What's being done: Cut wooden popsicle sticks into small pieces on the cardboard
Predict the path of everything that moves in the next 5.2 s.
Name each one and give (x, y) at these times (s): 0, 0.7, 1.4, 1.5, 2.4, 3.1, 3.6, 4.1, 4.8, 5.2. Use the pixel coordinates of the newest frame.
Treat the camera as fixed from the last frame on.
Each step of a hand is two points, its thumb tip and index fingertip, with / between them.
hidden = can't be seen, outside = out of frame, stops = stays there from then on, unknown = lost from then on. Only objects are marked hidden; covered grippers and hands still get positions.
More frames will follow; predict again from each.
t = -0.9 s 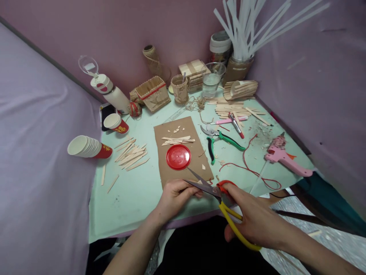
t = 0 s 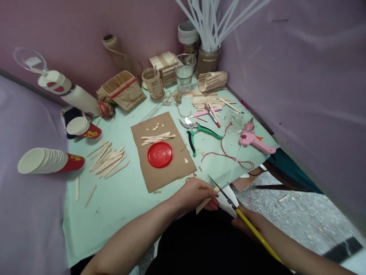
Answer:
scissors with yellow and red handles: (236, 209) (220, 163) (206, 159) (206, 159) (206, 162) (205, 167) stops
trimmed wooden popsicle stick: (205, 202) (171, 164) hidden hidden hidden (157, 158) (174, 162) (175, 163) (174, 164) (174, 166)
wooden popsicle stick: hidden hidden hidden hidden (100, 157) (160, 159) (179, 162) (182, 163) (176, 158) (174, 159)
left hand: (222, 193)/(219, 201) (175, 161)/(177, 165) (155, 135)/(157, 138) (153, 134)/(156, 137) (106, 158)/(104, 162) (167, 157)/(166, 160) (174, 151)/(182, 152) (176, 152)/(183, 152) (176, 155)/(183, 157) (174, 155)/(181, 155)
right hand: (229, 213)/(232, 222) (212, 169)/(225, 170) (204, 162)/(210, 159) (204, 163)/(210, 161) unknown

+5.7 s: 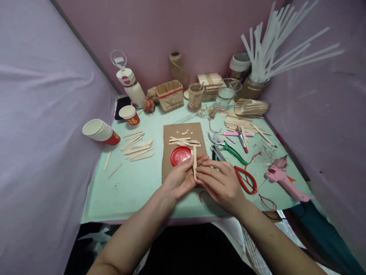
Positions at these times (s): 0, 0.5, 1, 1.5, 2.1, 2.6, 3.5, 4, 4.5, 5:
scissors with yellow and red handles: (233, 171) (233, 171) (233, 171) (233, 171) (233, 171) (233, 171) (233, 171) (233, 171) (230, 170) (241, 184)
trimmed wooden popsicle stick: (195, 163) (202, 175) (202, 172) (203, 174) (195, 159) (196, 161) (210, 169) (205, 189) (207, 173) (208, 173)
wooden popsicle stick: (195, 161) (204, 169) (205, 169) (204, 171) (193, 158) (196, 160) (211, 167) (207, 187) (210, 170) (210, 171)
left hand: (194, 157)/(201, 156) (205, 163)/(211, 166) (205, 161)/(213, 163) (207, 161)/(213, 165) (193, 151)/(197, 152) (197, 153)/(198, 155) (214, 174)/(216, 173) (223, 177)/(219, 187) (215, 170)/(214, 175) (211, 172)/(214, 180)
right hand: (202, 181)/(194, 178) (202, 152)/(205, 153) (203, 154)/(206, 150) (204, 155)/(207, 153) (204, 172)/(200, 170) (204, 173)/(201, 172) (215, 166)/(215, 171) (215, 173)/(218, 179) (230, 180)/(235, 172) (236, 195)/(243, 180)

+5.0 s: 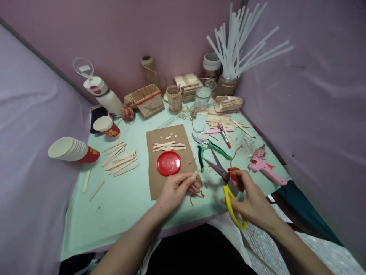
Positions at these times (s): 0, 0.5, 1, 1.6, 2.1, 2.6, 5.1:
scissors with yellow and red handles: (226, 182) (223, 199) (223, 203) (225, 206) (245, 228) (244, 200) hidden
trimmed wooden popsicle stick: (194, 177) (197, 186) (199, 189) (201, 191) (222, 208) (209, 203) hidden
wooden popsicle stick: (196, 175) (200, 185) (202, 188) (204, 190) (224, 207) (211, 200) hidden
left hand: (196, 176)/(201, 183) (196, 187)/(205, 187) (195, 190)/(207, 193) (201, 193)/(209, 198) (234, 208)/(228, 219) (221, 196)/(219, 204) (107, 147)/(110, 151)
right hand: (224, 193)/(229, 177) (223, 213)/(224, 197) (223, 214)/(226, 202) (224, 217)/(230, 207) (242, 235)/(243, 235) (238, 205)/(247, 210) unknown

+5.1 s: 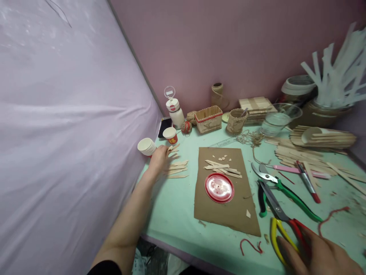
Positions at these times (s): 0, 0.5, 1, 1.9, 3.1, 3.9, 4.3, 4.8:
trimmed wooden popsicle stick: hidden (242, 203) (247, 212) (247, 215) (246, 197) stops
wooden popsicle stick: (173, 148) (251, 212) (266, 206) (259, 205) (245, 195) (245, 199) stops
left hand: (171, 151)/(172, 154) (255, 205)/(251, 208) (255, 201)/(262, 209) (253, 200)/(260, 203) (237, 184)/(245, 185) (238, 189)/(244, 188) stops

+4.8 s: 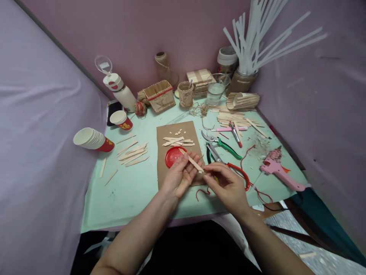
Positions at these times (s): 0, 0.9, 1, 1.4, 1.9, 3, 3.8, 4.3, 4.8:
scissors with yellow and red handles: (225, 165) (225, 165) (225, 165) (225, 165) (225, 165) (223, 167) (228, 195) (233, 202) (261, 246)
trimmed wooden popsicle stick: (192, 161) (193, 162) (193, 162) (194, 165) (204, 172) (200, 173) (200, 179) (208, 184) (236, 214)
wooden popsicle stick: (192, 160) (192, 161) (192, 162) (193, 164) (205, 171) (202, 171) (202, 177) (211, 183) (238, 213)
left hand: (187, 155)/(189, 153) (189, 157)/(191, 154) (189, 157)/(191, 155) (193, 159)/(193, 158) (203, 177)/(205, 170) (206, 173)/(206, 178) (205, 181)/(206, 190) (215, 187)/(213, 198) (250, 221)/(239, 228)
right hand: (206, 175)/(203, 169) (206, 174)/(202, 171) (206, 174)/(201, 172) (207, 178)/(203, 175) (208, 171)/(206, 175) (225, 179)/(230, 173) (228, 217)/(226, 190) (227, 219)/(231, 204) (248, 252)/(253, 260)

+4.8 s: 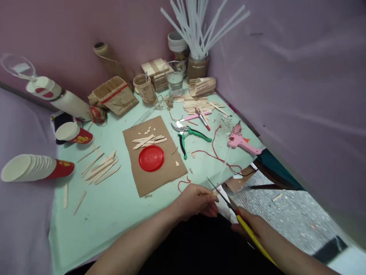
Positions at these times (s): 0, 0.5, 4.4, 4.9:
scissors with yellow and red handles: (236, 214) (201, 160) hidden hidden
trimmed wooden popsicle stick: (213, 194) (177, 176) (52, 188) hidden
wooden popsicle stick: (214, 193) (178, 174) hidden hidden
left hand: (224, 197)/(218, 205) (181, 174)/(184, 179) (53, 182)/(57, 183) (82, 170)/(82, 168)
right hand: (229, 222)/(234, 226) (205, 170)/(207, 168) unknown

